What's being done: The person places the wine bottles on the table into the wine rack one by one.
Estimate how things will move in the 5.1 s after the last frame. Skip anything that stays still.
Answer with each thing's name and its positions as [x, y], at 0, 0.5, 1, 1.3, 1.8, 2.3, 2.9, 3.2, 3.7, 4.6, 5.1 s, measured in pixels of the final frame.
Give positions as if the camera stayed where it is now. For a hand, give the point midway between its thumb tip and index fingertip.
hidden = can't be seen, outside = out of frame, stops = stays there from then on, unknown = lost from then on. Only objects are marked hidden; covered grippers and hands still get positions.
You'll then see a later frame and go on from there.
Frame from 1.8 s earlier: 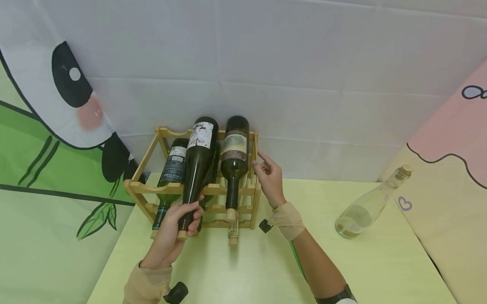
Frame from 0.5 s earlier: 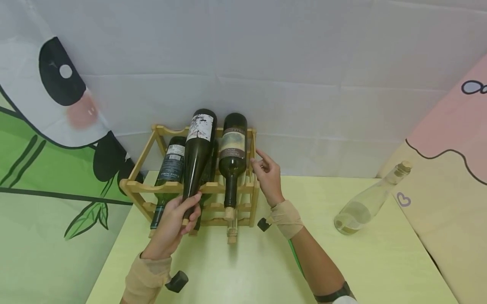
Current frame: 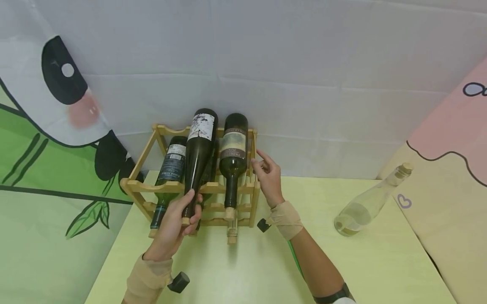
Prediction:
clear wine bottle with white and gold label: [370, 203] [370, 203] [370, 203] [370, 203] [370, 203] [370, 203] [370, 203] [371, 203] [367, 203] [356, 208] [348, 216]
left hand: [191, 196] [192, 199] [192, 201] [192, 199] [185, 194] [173, 186] [206, 166] [242, 172] [276, 196] [297, 240] [296, 248]
right hand: [248, 154] [249, 154] [251, 157] [266, 172] [301, 204] [360, 226] [355, 211] [350, 207] [344, 207] [333, 208] [332, 204]

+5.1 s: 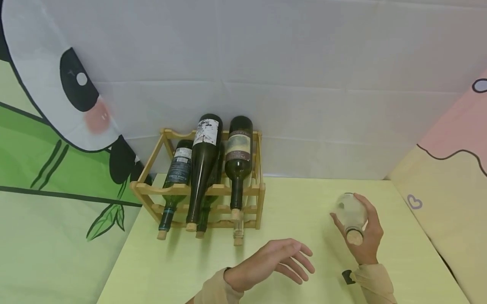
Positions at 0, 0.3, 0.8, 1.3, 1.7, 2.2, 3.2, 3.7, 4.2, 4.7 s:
clear wine bottle with white and gold label: [352, 216] [342, 221] [332, 224] [329, 222] [327, 224] [328, 218] [310, 174] [282, 150] [239, 139] [197, 135]
left hand: [300, 248] [300, 245] [302, 244] [303, 255] [300, 259] [301, 252] [286, 220] [260, 203] [225, 193] [193, 189]
right hand: [337, 205] [337, 207] [330, 207] [326, 209] [324, 208] [338, 203] [330, 203] [324, 204] [311, 196] [287, 184]

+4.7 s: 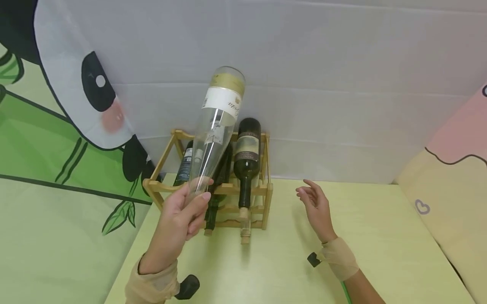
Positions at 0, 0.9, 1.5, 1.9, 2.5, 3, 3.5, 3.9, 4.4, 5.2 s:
clear wine bottle with white and gold label: [212, 137] [185, 148] [168, 154] [170, 162] [171, 177] [170, 178] [173, 173] [175, 165] [178, 159] [179, 159]
left hand: [205, 188] [181, 195] [168, 196] [168, 201] [168, 218] [168, 218] [169, 210] [171, 202] [174, 191] [169, 204]
right hand: [294, 185] [262, 162] stops

